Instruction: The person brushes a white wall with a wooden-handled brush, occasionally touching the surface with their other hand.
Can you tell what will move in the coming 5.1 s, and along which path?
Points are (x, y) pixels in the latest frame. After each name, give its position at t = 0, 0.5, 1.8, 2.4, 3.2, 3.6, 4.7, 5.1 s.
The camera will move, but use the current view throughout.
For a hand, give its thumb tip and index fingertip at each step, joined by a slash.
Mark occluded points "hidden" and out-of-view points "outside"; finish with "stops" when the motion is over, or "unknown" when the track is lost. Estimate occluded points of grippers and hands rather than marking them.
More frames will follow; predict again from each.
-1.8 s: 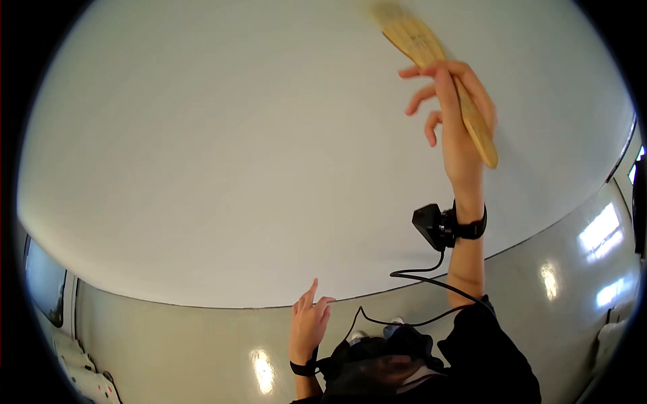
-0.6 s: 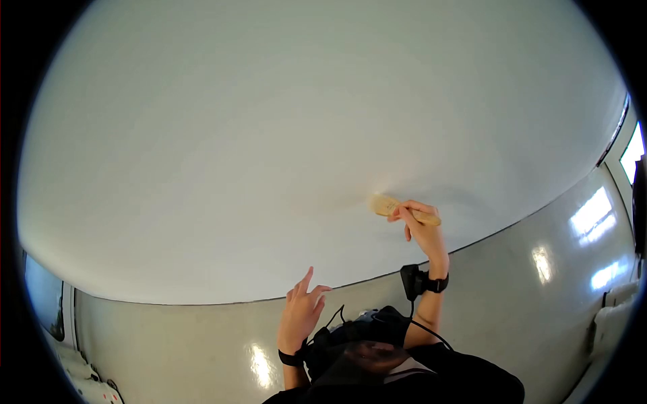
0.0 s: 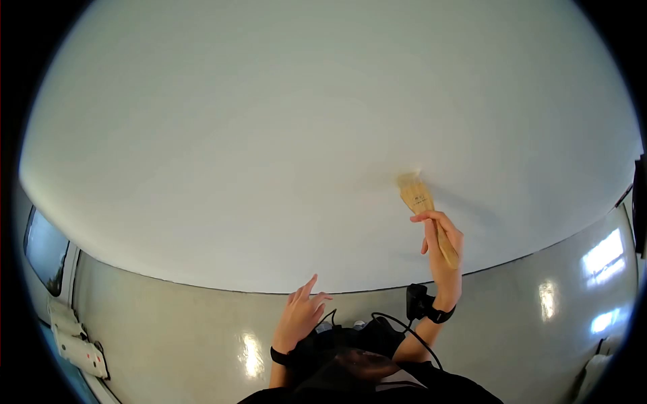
wooden-handled brush: (427, 214) (423, 255) (411, 213) (386, 243) (406, 242) (410, 267) (436, 259) (474, 164)
left hand: (322, 306)/(329, 299) (321, 304)/(329, 294) (323, 302)/(330, 292) (320, 302)/(328, 291) (315, 297)/(322, 283) (310, 298)/(317, 282) (311, 294)/(316, 281) (312, 293)/(316, 280)
right hand: (428, 220)/(417, 220) (424, 253)/(417, 259) (409, 225)/(407, 213) (382, 238)/(378, 240) (406, 252)/(400, 242) (410, 261)/(404, 265) (441, 252)/(429, 254) (487, 173)/(468, 158)

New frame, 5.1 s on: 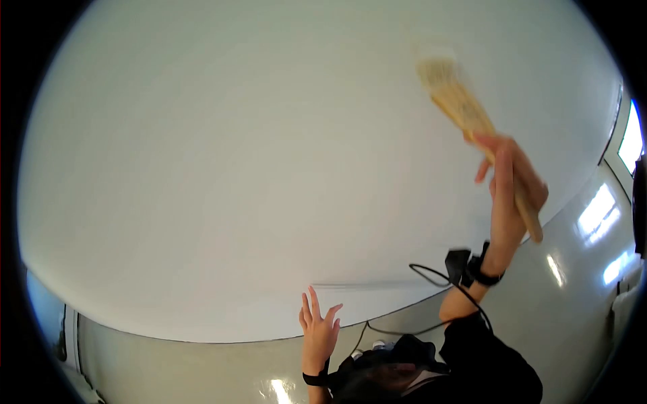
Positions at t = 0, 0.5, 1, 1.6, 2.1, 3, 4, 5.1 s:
wooden-handled brush: (484, 138) (463, 104) (424, 197) (408, 137) (441, 79) (446, 213) (447, 257) (411, 246)
right hand: (498, 142)/(478, 136) (504, 115)/(456, 108) (432, 182)/(416, 192) (414, 125)/(394, 131) (446, 77)/(422, 59) (453, 215)/(443, 208) (446, 252)/(439, 253) (404, 248)/(402, 241)

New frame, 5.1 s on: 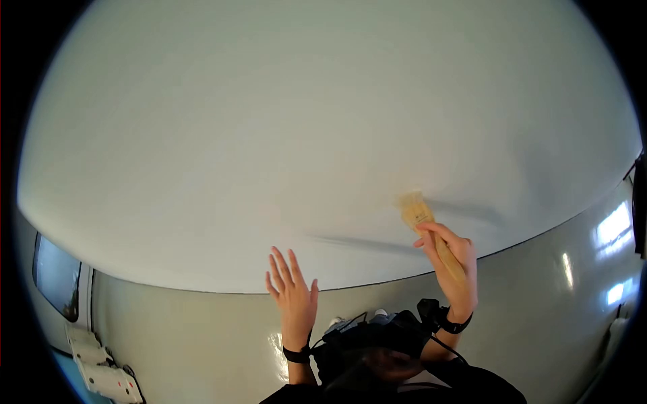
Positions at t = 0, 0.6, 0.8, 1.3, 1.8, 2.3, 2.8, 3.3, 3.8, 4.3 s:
wooden-handled brush: (434, 238) (464, 202) (460, 205) (451, 235) (429, 238) (561, 185) (437, 248) (325, 133) (241, 296) (297, 272)
left hand: (313, 281)/(289, 249) (272, 224)/(229, 201) (289, 208)/(252, 182) (284, 203)/(250, 175) (287, 231)/(268, 202) (252, 243)/(218, 229) (257, 239)/(204, 233) stops
right hand: (425, 240)/(423, 230) (474, 212)/(462, 179) (460, 212)/(453, 193) (450, 235)/(440, 229) (425, 236)/(418, 234) (554, 197)/(527, 137) (445, 233)/(423, 228) (296, 144)/(305, 83) (183, 371)/(239, 171) (300, 270)/(280, 260)

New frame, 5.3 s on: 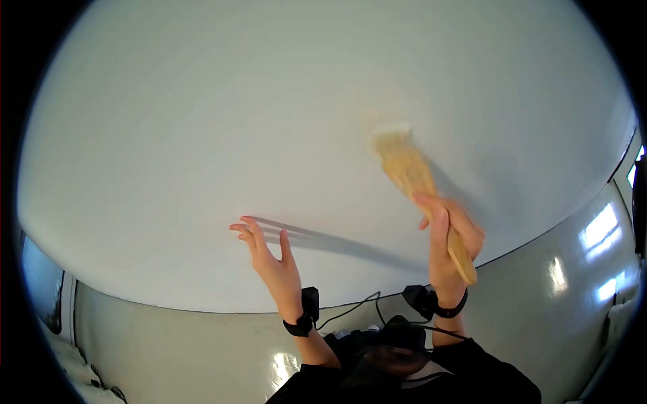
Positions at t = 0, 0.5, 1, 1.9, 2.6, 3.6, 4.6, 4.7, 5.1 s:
wooden-handled brush: (428, 200) (520, 215) (466, 252) (473, 261) (469, 252) (496, 161) (440, 215) (445, 230) (416, 155)
left hand: (287, 232)/(242, 212) (289, 240)/(244, 229) (286, 250)/(259, 230) (306, 245)/(260, 235) (301, 243)/(259, 238) (296, 244)/(254, 239) (304, 248)/(263, 233) (304, 248)/(261, 234) (309, 246)/(257, 236)
right hand: (431, 208)/(421, 198) (524, 218)/(509, 209) (470, 244)/(459, 246) (475, 261)/(469, 251) (472, 248)/(457, 244) (505, 158)/(484, 137) (440, 206)/(430, 198) (449, 216)/(434, 207) (394, 155)/(391, 144)

